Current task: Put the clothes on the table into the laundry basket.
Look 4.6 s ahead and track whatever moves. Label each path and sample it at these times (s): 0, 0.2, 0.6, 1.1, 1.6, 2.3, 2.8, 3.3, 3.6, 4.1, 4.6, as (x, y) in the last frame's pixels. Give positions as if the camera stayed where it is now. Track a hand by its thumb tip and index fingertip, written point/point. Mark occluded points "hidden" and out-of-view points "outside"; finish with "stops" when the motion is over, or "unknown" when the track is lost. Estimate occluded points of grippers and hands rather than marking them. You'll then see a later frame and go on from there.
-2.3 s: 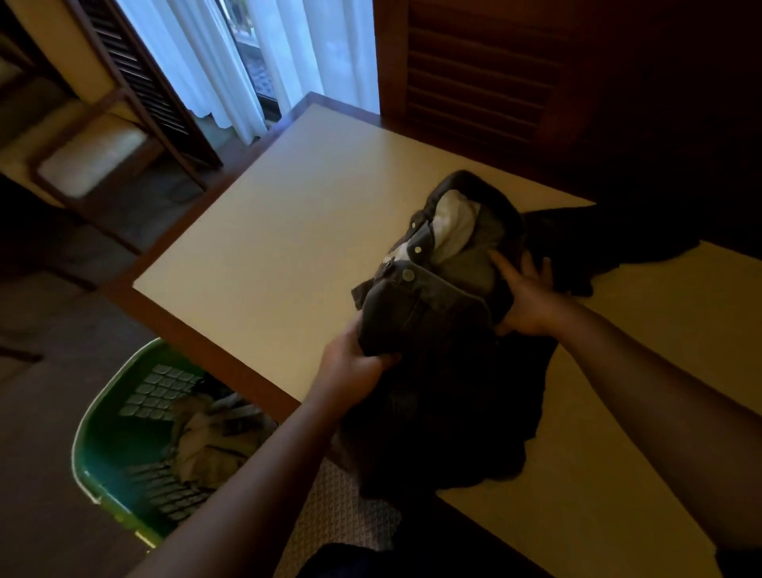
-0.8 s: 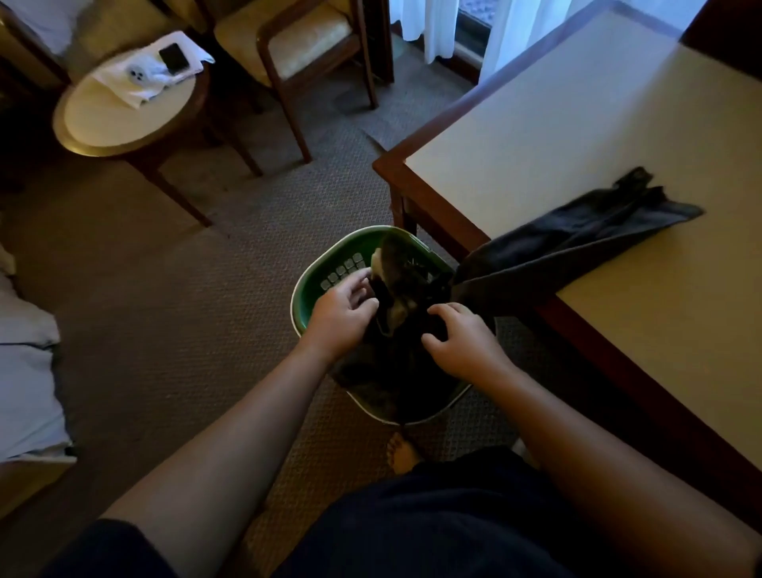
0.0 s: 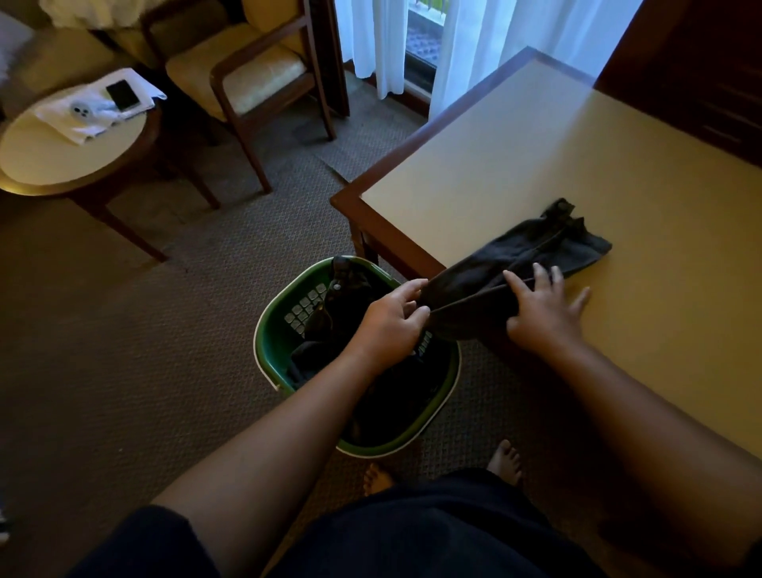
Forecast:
dark grey jeans: (446, 312) (450, 310) (368, 350) (348, 360) (363, 353) (368, 364) (369, 364) (365, 363) (363, 362) (362, 356) (364, 351)
left hand: (426, 306)/(427, 276) (434, 304)/(434, 274) (348, 336)/(347, 302) (319, 357)/(312, 326) (361, 360)/(320, 333) (353, 370)/(333, 349) (355, 367)/(332, 347) (367, 375)/(331, 357) (399, 414)/(359, 382) (390, 406)/(360, 380) (366, 385)/(345, 364)
right hand: (513, 322)/(508, 272) (506, 312)/(503, 290) (379, 370)/(370, 330) (364, 367)/(359, 324) (368, 340)/(332, 306) (365, 359)/(340, 332) (369, 356)/(339, 333) (381, 361)/(366, 337) (409, 401)/(383, 369) (411, 393)/(382, 369) (381, 385)/(367, 350)

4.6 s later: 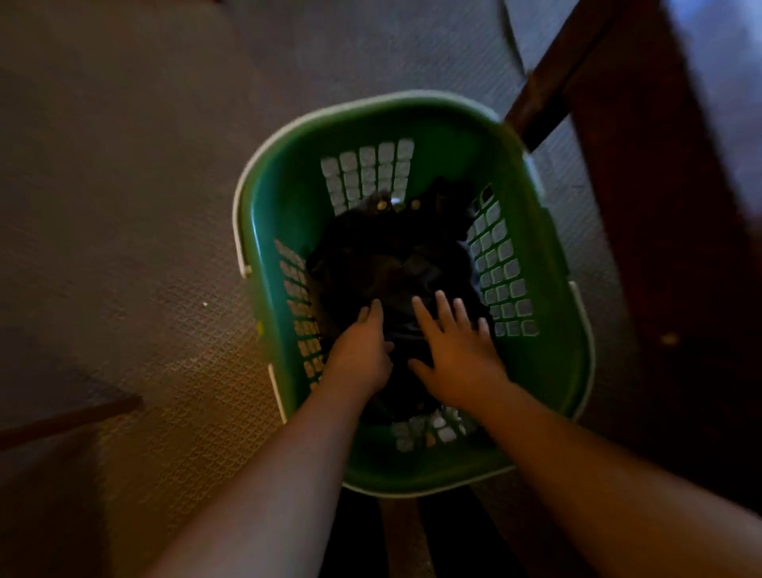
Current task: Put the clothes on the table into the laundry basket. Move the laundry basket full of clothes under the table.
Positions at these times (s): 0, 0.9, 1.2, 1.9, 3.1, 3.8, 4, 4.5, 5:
dark grey jeans: (395, 280) (395, 280) (395, 280) (395, 280) (403, 301) (397, 305) (408, 299) (388, 269) (388, 269)
left hand: (387, 343)/(374, 292) (471, 325)/(482, 242) (465, 271)/(484, 201) (408, 221)/(472, 163) (367, 281)/(451, 264) (352, 284)/(431, 267) (330, 279)/(395, 262) (342, 255)/(404, 232) (314, 143)/(376, 106)
right hand: (409, 359)/(420, 294) (485, 433)/(545, 335) (513, 389)/(583, 321) (426, 389)/(541, 378) (376, 326)/(433, 314) (356, 339)/(416, 321) (345, 309)/(390, 311) (334, 292)/(396, 319) (339, 364)/(408, 399)

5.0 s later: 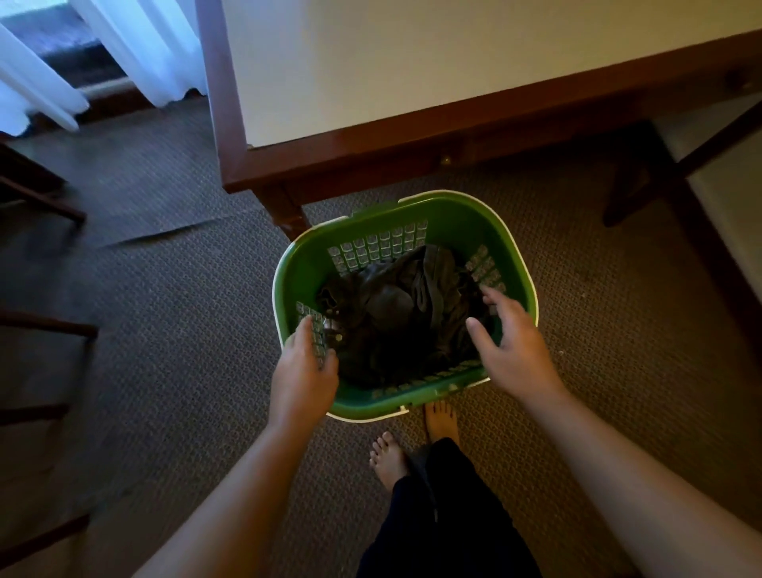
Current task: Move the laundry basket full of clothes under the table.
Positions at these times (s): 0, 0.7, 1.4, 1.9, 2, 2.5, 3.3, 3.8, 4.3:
green plastic laundry basket: (405, 306) (403, 304) (408, 314) (404, 409) (390, 424) (264, 471) (105, 389) (52, 312) outside
left hand: (332, 350)/(306, 312) (303, 326)/(283, 311) (301, 343)/(293, 343) (259, 467)/(251, 459) (236, 489)/(232, 494) outside outside outside outside
right hand: (472, 318)/(485, 284) (490, 268)/(516, 250) (505, 277)/(521, 287) (515, 324)/(535, 344) (499, 330)/(522, 351) (412, 408)/(429, 389) (212, 289)/(232, 284) (175, 257)/(204, 260) (127, 232)/(159, 240)

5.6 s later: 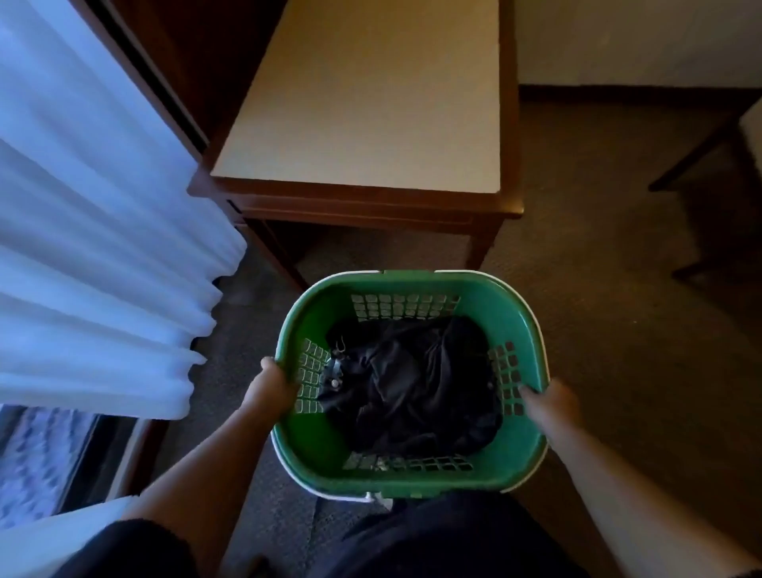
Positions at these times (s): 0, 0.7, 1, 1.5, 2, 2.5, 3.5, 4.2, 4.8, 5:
green plastic laundry basket: (410, 384) (400, 336) (394, 325) (396, 325) (396, 325) (396, 325) (385, 310) (376, 309) stops
left hand: (290, 384)/(288, 380) (298, 333)/(300, 322) (311, 333)/(307, 314) (349, 344)/(345, 304) (384, 381)/(379, 343) (366, 372)/(358, 391) (342, 374)/(345, 366) (336, 364)/(331, 373) (351, 373)/(346, 351) (361, 381)/(357, 357)
right hand: (519, 388)/(533, 396) (496, 346)/(500, 357) (482, 342)/(488, 340) (424, 346)/(445, 321) (426, 375)/(444, 354) (435, 376)/(437, 397) (425, 377)/(425, 372) (411, 371)/(441, 369) (407, 363)/(450, 370) (402, 370)/(449, 373)

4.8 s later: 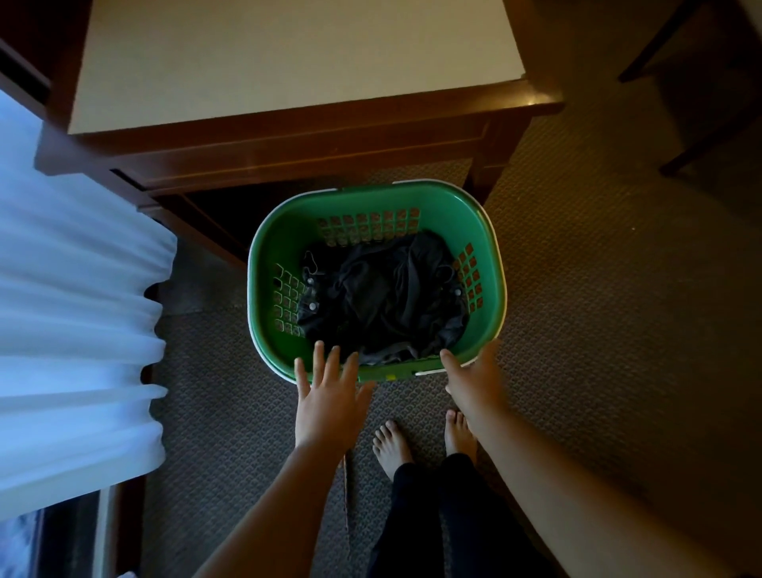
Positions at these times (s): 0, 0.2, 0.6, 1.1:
green plastic laundry basket: (377, 282) (377, 283) (376, 263) (378, 283)
left hand: (370, 377)/(352, 348) (384, 382)/(368, 351) (373, 351)/(364, 340) (381, 374)/(368, 349)
right hand: (440, 345)/(489, 337) (434, 355)/(493, 343) (431, 339)/(488, 312) (423, 354)/(464, 300)

